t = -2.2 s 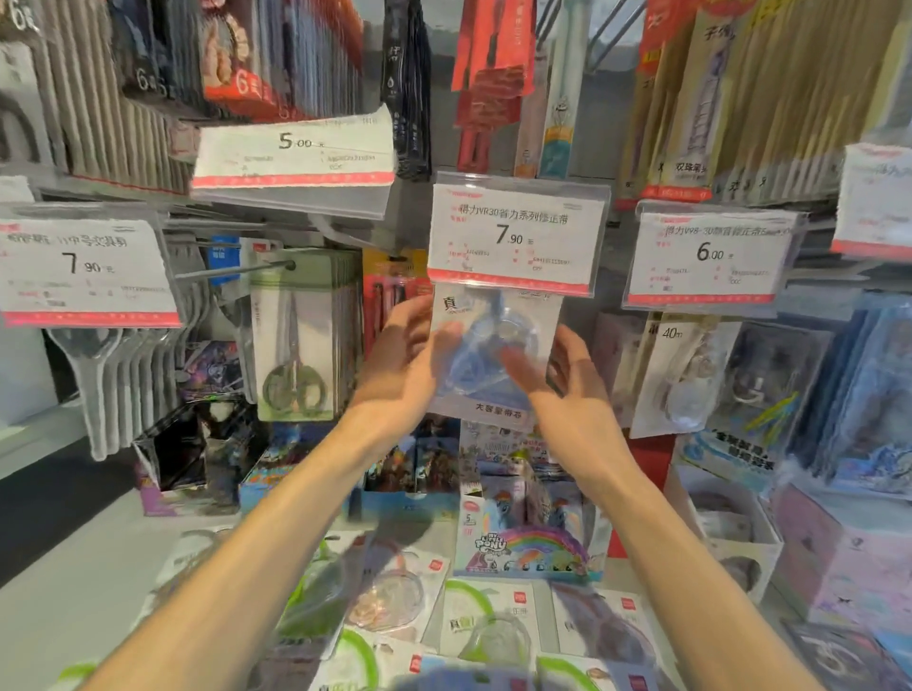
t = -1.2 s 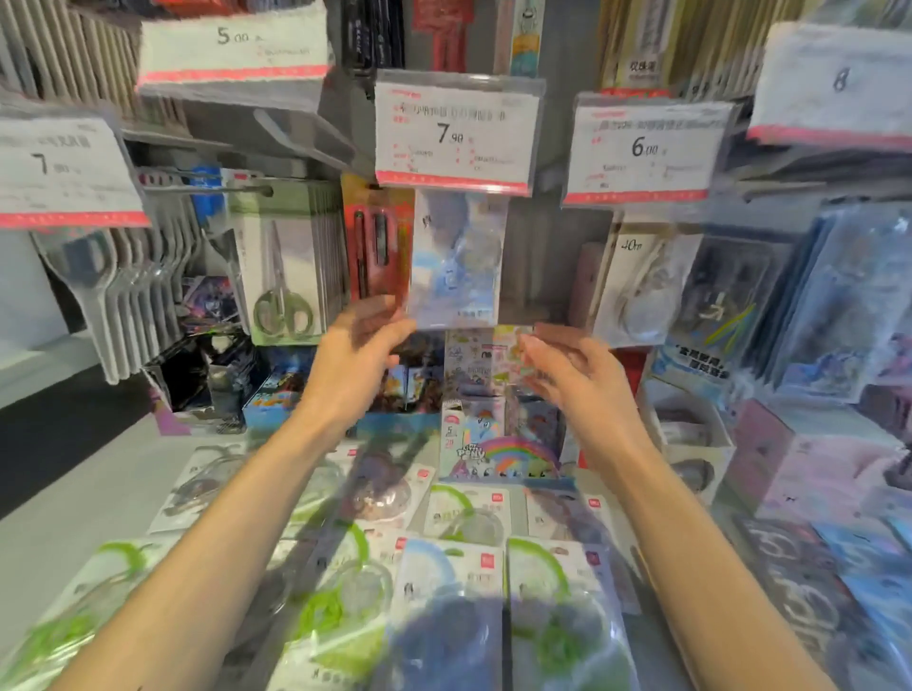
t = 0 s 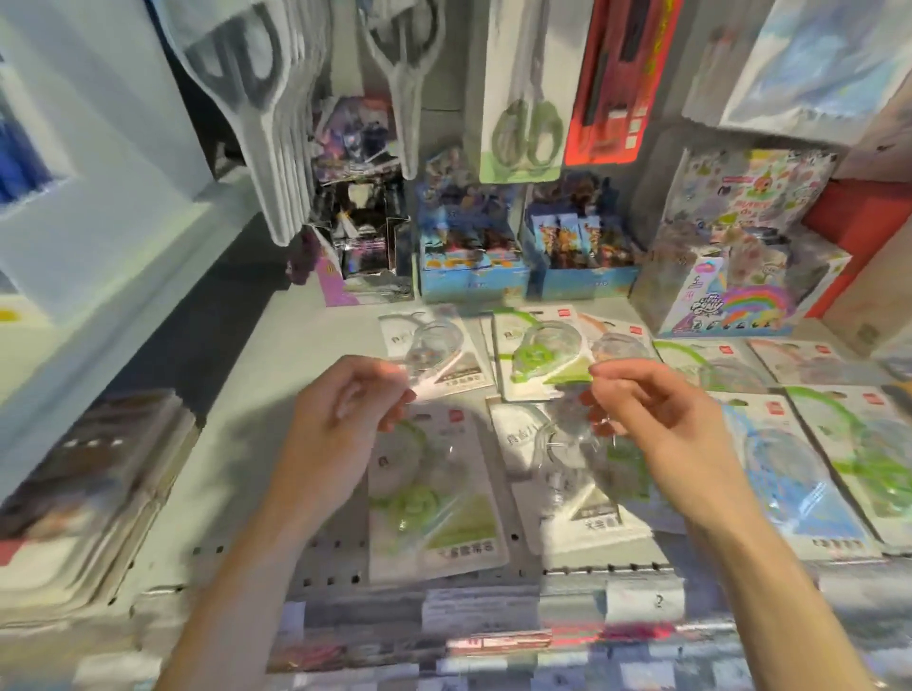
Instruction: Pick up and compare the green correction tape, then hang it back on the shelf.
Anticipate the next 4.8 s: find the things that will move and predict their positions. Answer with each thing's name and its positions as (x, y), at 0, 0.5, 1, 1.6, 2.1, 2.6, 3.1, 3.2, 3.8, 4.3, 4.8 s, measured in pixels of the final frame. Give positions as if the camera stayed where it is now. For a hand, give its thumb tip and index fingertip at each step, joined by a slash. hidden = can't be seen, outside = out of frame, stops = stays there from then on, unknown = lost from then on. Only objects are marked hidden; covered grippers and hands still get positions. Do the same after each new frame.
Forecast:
green correction tape pack: (430, 492) (427, 499) (414, 488) (398, 464) (385, 418) (407, 350) (405, 300) (414, 295) (410, 293) (391, 301) (545, 267)
green correction tape pack: (544, 352) (544, 352) (544, 352) (544, 352) (544, 352) (544, 352) (544, 352) (547, 355) (540, 329) (474, 320) (656, 285)
left hand: (398, 381)/(406, 386) (405, 408)/(402, 403) (389, 411)/(387, 406) (360, 391)/(358, 394) (351, 365)/(351, 381) (386, 313)/(386, 302) (403, 319)/(391, 300) (413, 315)/(400, 295) (401, 301)/(390, 285) (437, 332)/(414, 296) (542, 299)/(517, 255)
right hand: (595, 388)/(593, 379) (416, 473)/(429, 414) (400, 486)/(419, 387) (374, 477)/(409, 396) (380, 441)/(394, 335) (432, 346)/(447, 320) (515, 299)/(527, 295) (536, 309)/(567, 299) (531, 299)/(556, 265) (497, 270)/(510, 286) (663, 298)/(658, 269)

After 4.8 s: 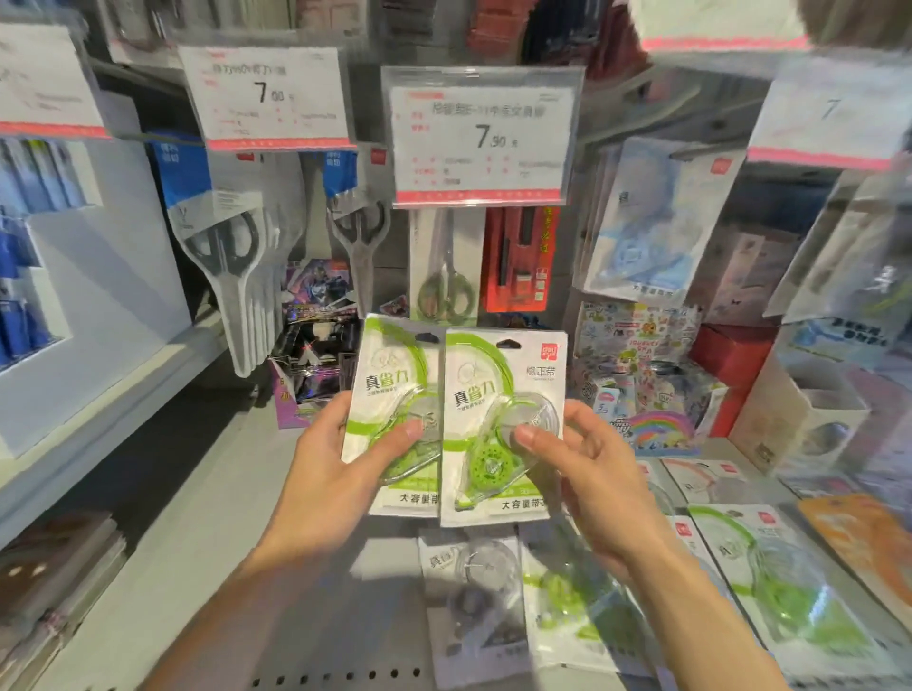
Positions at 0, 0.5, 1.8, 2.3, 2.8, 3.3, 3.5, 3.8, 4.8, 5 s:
green correction tape pack: (396, 416) (625, 335) (687, 226) (667, 246) (672, 283) (731, 285) (726, 271) (707, 238) (641, 260) (641, 260)
green correction tape pack: (502, 425) (861, 366) outside (765, 235) (820, 240) (820, 240) (820, 240) hidden hidden hidden
7.90 price tag in plastic holder: (720, 20) (720, 20) (720, 20) (720, 20) (720, 20) (720, 20) (749, 92) (762, 85) (841, 105) (841, 105)
left hand: (416, 435)/(406, 397) (704, 351)/(672, 313) (819, 221)/(796, 167) (783, 246)/(744, 199) (729, 282)/(717, 256) (819, 186)/(771, 175) (873, 107)/(855, 121) (845, 75)/(822, 116) (680, 231)/(689, 242) (561, 307)/(568, 310)
right hand: (514, 433)/(522, 407) (779, 376)/(786, 345) (799, 222)/(820, 205) (696, 232)/(691, 227) (778, 284)/(760, 275) (826, 292)/(795, 275) (822, 280)/(795, 260) (792, 239)/(803, 208) (723, 295)/(707, 291) (696, 359)/(684, 358)

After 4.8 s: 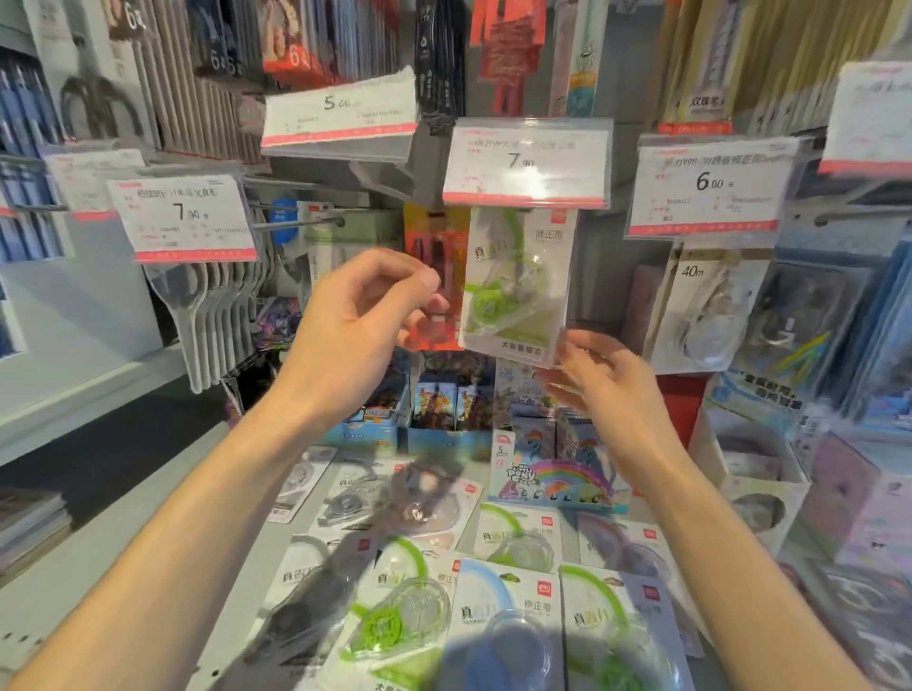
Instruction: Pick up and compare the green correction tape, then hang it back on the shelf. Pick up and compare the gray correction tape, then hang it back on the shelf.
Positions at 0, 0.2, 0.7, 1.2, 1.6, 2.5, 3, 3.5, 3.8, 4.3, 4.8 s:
gray correction tape pack: (296, 484) (296, 484) (296, 484) (284, 481) (281, 467) (263, 433) (231, 425) (228, 442) (219, 428) (273, 418) (445, 374)
gray correction tape pack: (356, 494) (356, 494) (356, 494) (356, 494) (356, 494) (327, 493) (326, 477) (284, 440) (260, 434) (385, 430) (610, 400)
left hand: (427, 278)/(433, 288) (358, 343)/(365, 346) (257, 439)/(259, 433) (284, 493)/(270, 471) (269, 472)/(277, 436) (257, 426)/(253, 415) (226, 419)/(220, 410) (240, 424)/(241, 412) (241, 433)/(236, 411) (270, 416)/(277, 389) (450, 376)/(422, 336)
right hand: (559, 340)/(558, 335) (544, 404)/(537, 401) (381, 469)/(372, 472) (320, 475)/(312, 480) (284, 443)/(297, 450) (301, 483)/(336, 457) (312, 476)/(337, 454) (262, 426)/(305, 403) (264, 419)/(289, 397) (386, 434)/(404, 418) (637, 415)/(638, 383)

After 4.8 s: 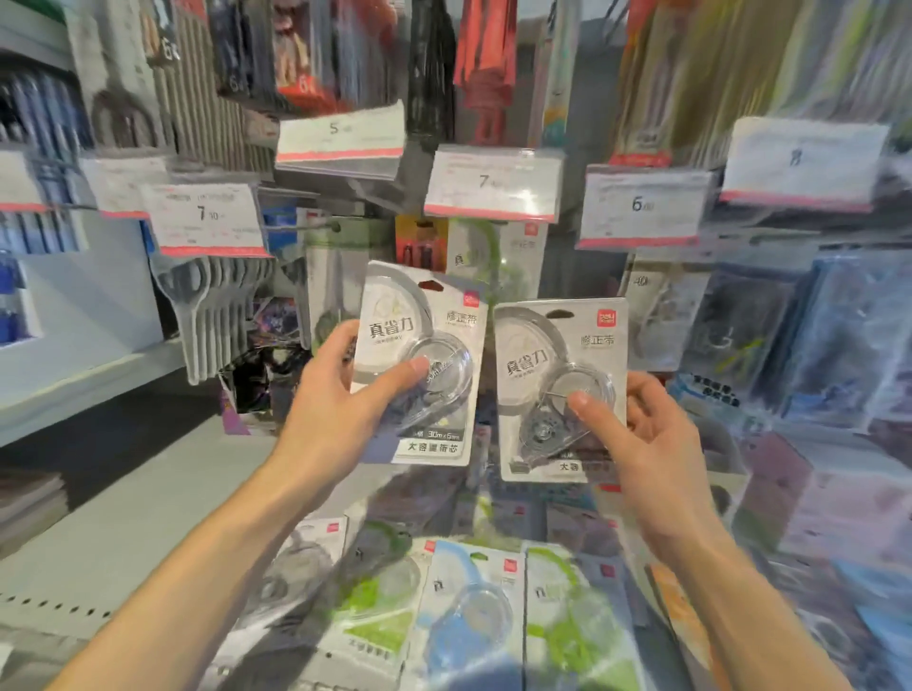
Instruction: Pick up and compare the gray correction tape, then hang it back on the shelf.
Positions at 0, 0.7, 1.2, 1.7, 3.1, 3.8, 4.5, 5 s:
gray correction tape pack: (420, 363) (417, 277) (396, 283) (432, 321) (501, 292) (483, 295) (485, 288) (485, 288)
gray correction tape pack: (560, 389) (523, 317) (506, 294) (522, 288) hidden hidden hidden hidden
7.90 price tag in plastic holder: (493, 185) (493, 185) (493, 185) (493, 185) (493, 173) (502, 201) stops
left hand: (424, 364)/(401, 330) (414, 275)/(397, 232) (389, 274)/(375, 230) (431, 316)/(415, 282) (445, 211)/(449, 208) (456, 271)/(446, 254) (433, 312)/(435, 300) (329, 465)/(332, 468)
right hand: (579, 399)/(585, 376) (527, 321)/(540, 303) (513, 273)/(523, 276) (549, 312)/(556, 305) (521, 281)/(543, 272) (494, 285)/(531, 264) (535, 327)/(547, 317) (466, 484)/(460, 483)

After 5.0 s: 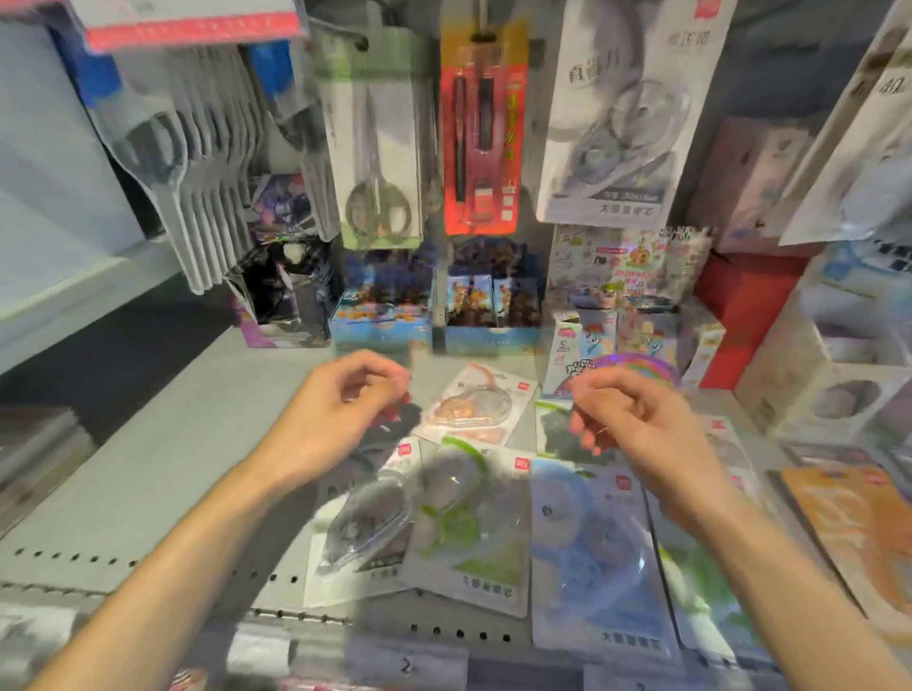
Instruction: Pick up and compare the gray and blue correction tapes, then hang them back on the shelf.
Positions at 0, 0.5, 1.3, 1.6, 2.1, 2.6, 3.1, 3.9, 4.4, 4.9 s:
gray correction tape pack: (363, 520) (351, 493) (400, 410) (440, 374) (454, 376) (458, 387) (491, 369) (435, 332) (621, 166) outside
blue correction tape pack: (598, 556) (598, 556) (598, 556) (598, 556) (598, 556) (593, 542) (541, 432) (522, 340) (750, 240) (784, 167)
left hand: (402, 383)/(411, 389) (388, 496)/(380, 446) (436, 427)/(408, 359) (451, 389)/(406, 327) (455, 392)/(433, 370) (450, 399)/(430, 381) (509, 415)/(489, 382) (462, 337)/(434, 320) (558, 199)/(543, 171) (617, 27)/outside
right hand: (578, 397)/(573, 398) (490, 443)/(485, 450) (447, 375)/(439, 382) (494, 360)/(486, 360) (557, 432)/(545, 443) (538, 431)/(561, 447) (549, 319)/(549, 335) (542, 349)/(546, 340) (768, 260)/(762, 240) (785, 187)/(803, 158)

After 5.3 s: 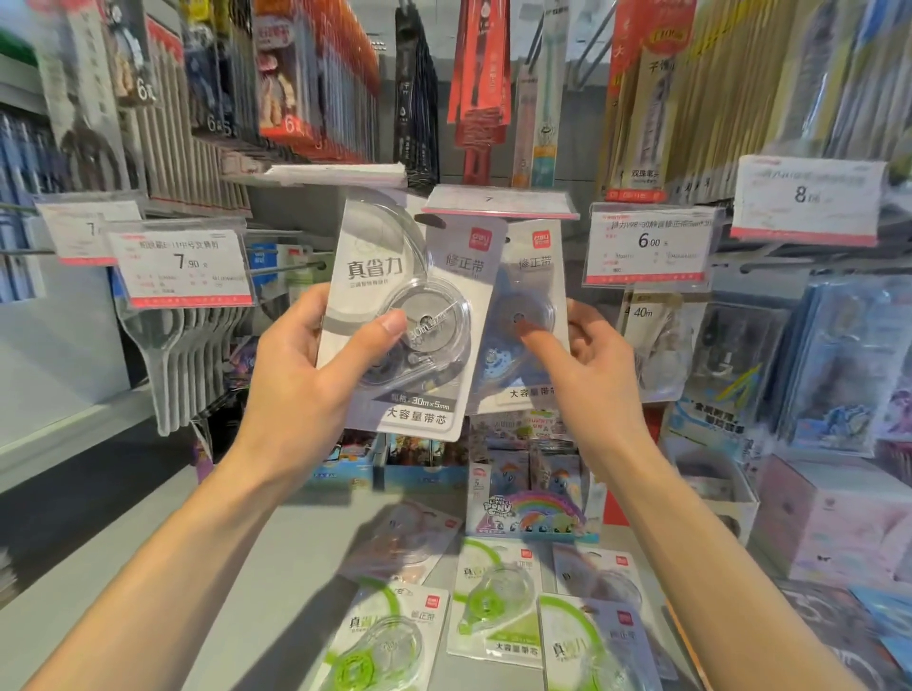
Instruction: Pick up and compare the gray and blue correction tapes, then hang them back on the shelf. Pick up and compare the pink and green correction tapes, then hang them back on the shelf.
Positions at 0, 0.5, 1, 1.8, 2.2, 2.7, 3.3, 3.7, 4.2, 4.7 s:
gray correction tape pack: (410, 316) (403, 337) (456, 350) (529, 357) (507, 327) (494, 325) (485, 323) stops
blue correction tape pack: (516, 321) (509, 324) (534, 334) (534, 334) hidden hidden hidden hidden hidden hidden
green correction tape pack: (382, 641) (382, 641) (382, 641) (382, 641) (382, 641) (382, 641) (382, 641) (382, 641) (373, 665) (401, 570)
7.90 price tag in plastic holder: (499, 202) (499, 202) (499, 202) (501, 213) (502, 205) (502, 218) (502, 228) (502, 228) hidden hidden
left hand: (389, 311)/(387, 277) (390, 329)/(385, 301) (443, 345)/(436, 334) (461, 267)/(462, 244) (452, 248)/(457, 234) (448, 229)/(458, 262) (428, 287)/(441, 308) (375, 472)/(380, 481) outside/(390, 615) (421, 593)/(408, 526)
right hand: (522, 325)/(538, 303) (500, 320)/(515, 326) (558, 352)/(557, 347) (554, 355)/(563, 354) (534, 326)/(546, 313) (513, 318)/(525, 330) (532, 359)/(537, 355) (540, 482)/(533, 488) (458, 597)/(451, 596) (430, 556)/(436, 558)

